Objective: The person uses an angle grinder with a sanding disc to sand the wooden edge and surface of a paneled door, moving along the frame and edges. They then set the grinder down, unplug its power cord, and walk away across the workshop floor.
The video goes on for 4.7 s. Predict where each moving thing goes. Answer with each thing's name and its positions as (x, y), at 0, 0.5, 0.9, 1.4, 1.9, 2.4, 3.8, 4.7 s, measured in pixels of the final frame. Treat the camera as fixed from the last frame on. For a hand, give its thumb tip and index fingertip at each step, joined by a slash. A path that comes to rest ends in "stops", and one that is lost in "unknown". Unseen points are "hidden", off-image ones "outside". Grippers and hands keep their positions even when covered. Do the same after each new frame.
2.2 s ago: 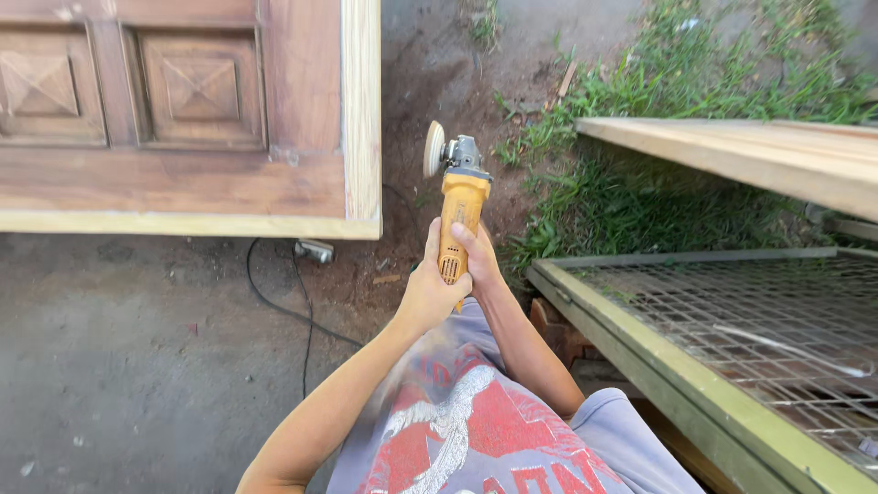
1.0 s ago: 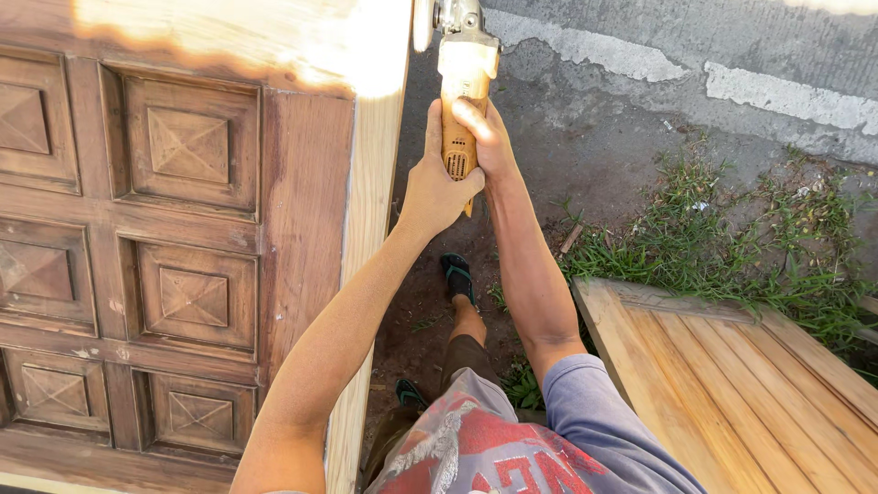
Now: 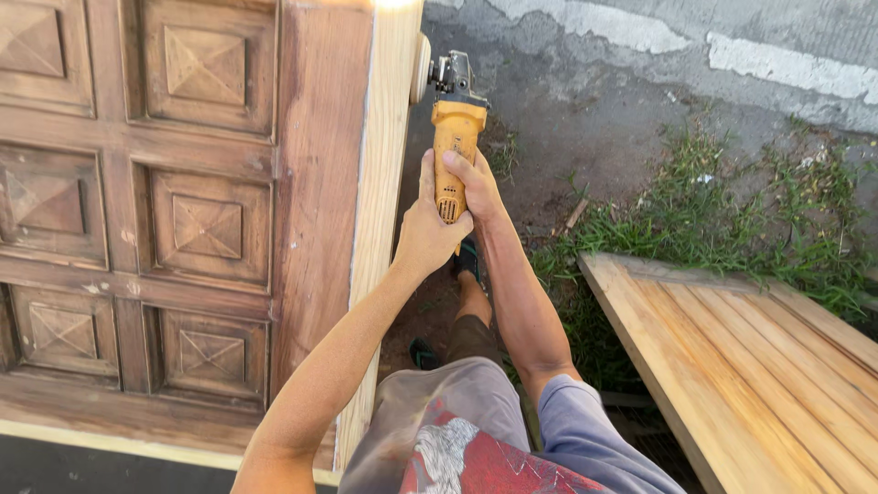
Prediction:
yellow angle grinder: (456, 140) (445, 207) (440, 264) (427, 354) (435, 355) (423, 384) outside (507, 125)
left hand: (469, 215)/(419, 146) (458, 277)/(412, 212) (450, 331)/(407, 270) (438, 418)/(398, 360) (445, 422)/(404, 365) (432, 451)/(393, 392) outside (516, 221)/(464, 135)
right hand: (444, 146)/(436, 137) (436, 215)/(430, 202) (429, 277)/(424, 262) (419, 362)/(414, 340) (426, 372)/(423, 348) (415, 400)/(412, 377) outside (485, 157)/(492, 123)

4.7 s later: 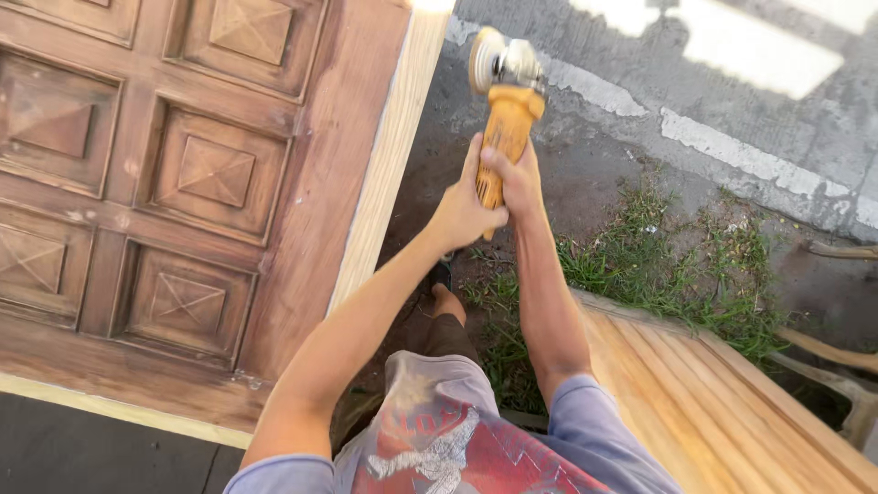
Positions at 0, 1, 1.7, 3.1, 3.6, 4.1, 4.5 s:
yellow angle grinder: (508, 126) (470, 125) (384, 402) (317, 493) (386, 490) (449, 377) (501, 250)
left hand: (505, 210)/(469, 130) (476, 214)/(434, 141) (382, 484)/(353, 406) outside/(293, 483) outside/(362, 479) (427, 443)/(414, 374) (374, 309)/(361, 274)
right hand: (486, 150)/(494, 125) (451, 156)/(460, 131) (366, 428)/(381, 391) outside/(299, 486) outside/(373, 478) (424, 399)/(434, 372) (484, 268)/(488, 250)

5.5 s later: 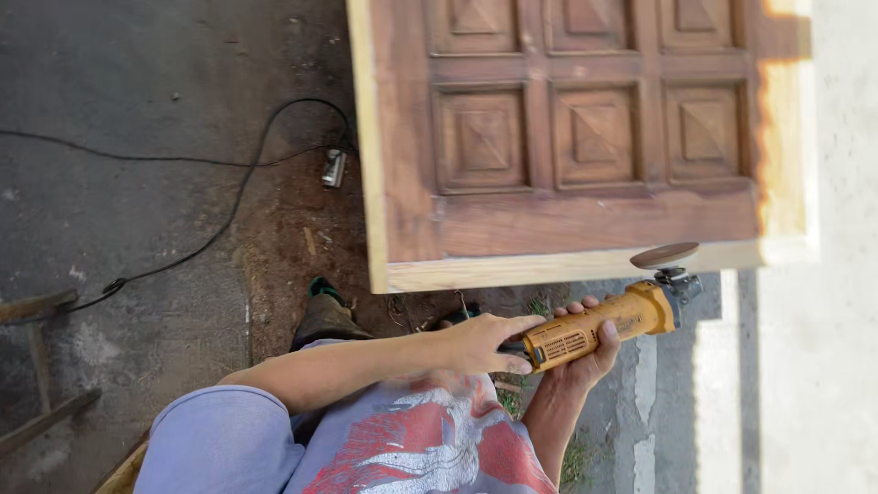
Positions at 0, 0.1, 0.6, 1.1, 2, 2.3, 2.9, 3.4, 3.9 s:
yellow angle grinder: (617, 318) (578, 302) (391, 211) (233, 55) outside outside outside outside outside
left hand: (527, 374)/(543, 315) (488, 363)/(506, 309) (306, 290)/(319, 256) (174, 185)/(157, 107) outside outside outside outside outside
right hand: (607, 325)/(609, 298) (565, 312)/(571, 283) (393, 228)/(398, 212) (233, 81)/(238, 76) outside outside outside outside outside

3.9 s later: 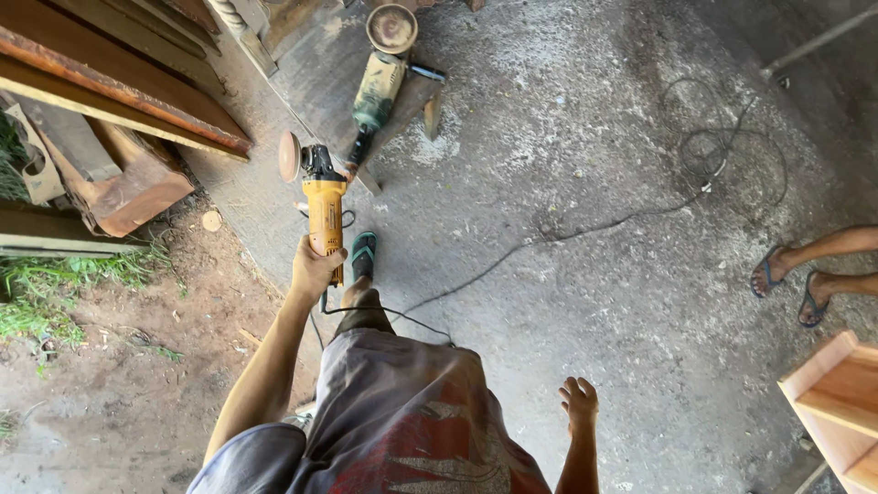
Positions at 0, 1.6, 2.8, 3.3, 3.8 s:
left hand: (344, 251)/(326, 241) (285, 154)/(283, 126) (334, 368)/(325, 372) unknown
right hand: (567, 370)/(577, 370) (452, 312)/(473, 316) (370, 291)/(370, 276) (475, 319)/(483, 303) (476, 306)/(479, 290)

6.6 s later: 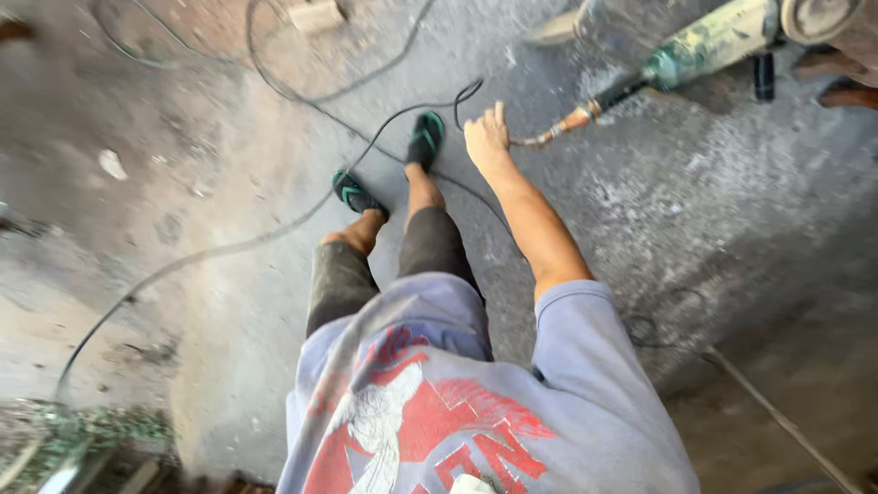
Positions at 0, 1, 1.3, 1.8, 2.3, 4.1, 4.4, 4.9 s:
large green and cream sander: (720, 38) (720, 38) (720, 38) (720, 38) (720, 38) (717, 44) (709, 55) (695, 44)
black power cord of the large sander: (370, 144) (482, 237) (485, 256) (587, 212) (728, 37) outside outside (481, 123)
left hand: (120, 419)/(73, 428) (450, 252)/(438, 243) (438, 277)/(430, 271) (595, 255)/(586, 237) (814, 31)/(791, 20) outside outside (542, 105)/(539, 93)
right hand: (462, 119)/(469, 115) (598, 228)/(600, 219) (625, 252)/(624, 244) (637, 259)/(640, 251) (876, 93)/(872, 95) outside (703, 14)/outside (682, 30)/outside

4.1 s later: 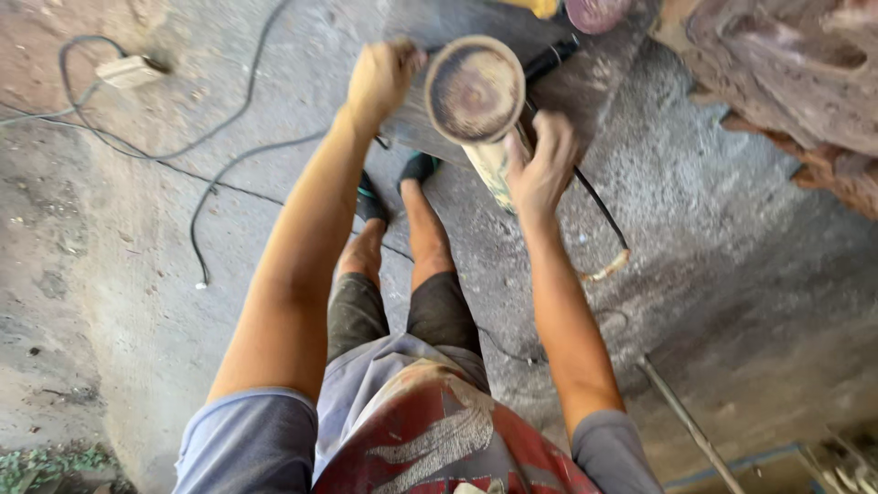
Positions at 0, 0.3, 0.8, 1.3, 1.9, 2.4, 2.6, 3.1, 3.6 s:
large green and cream sander: (494, 158) (499, 162) (492, 142) (495, 151) (495, 151) (495, 151) (495, 151) (495, 151) (471, 179)
black power cord of the large sander: (398, 58) (340, 106) (248, 247) (353, 298) (310, 216) (428, 6) (403, 17) (289, 168) (295, 208)
left hand: (472, 5)/(455, 8) (378, 70)/(368, 80) (296, 239)/(295, 223) (374, 293)/(363, 285) (320, 220)/(311, 202) outside outside/(406, 3) (271, 189)/(261, 202) (282, 238)/(268, 199)
right hand: (488, 82)/(537, 37) (448, 145)/(478, 74) (443, 150)/(452, 112) (321, 286)/(322, 266) (494, 161)/(491, 155) (549, 21)/(538, 36) (542, 10)/(540, 19) (479, 94)/(516, 52) (306, 204)/(307, 142)

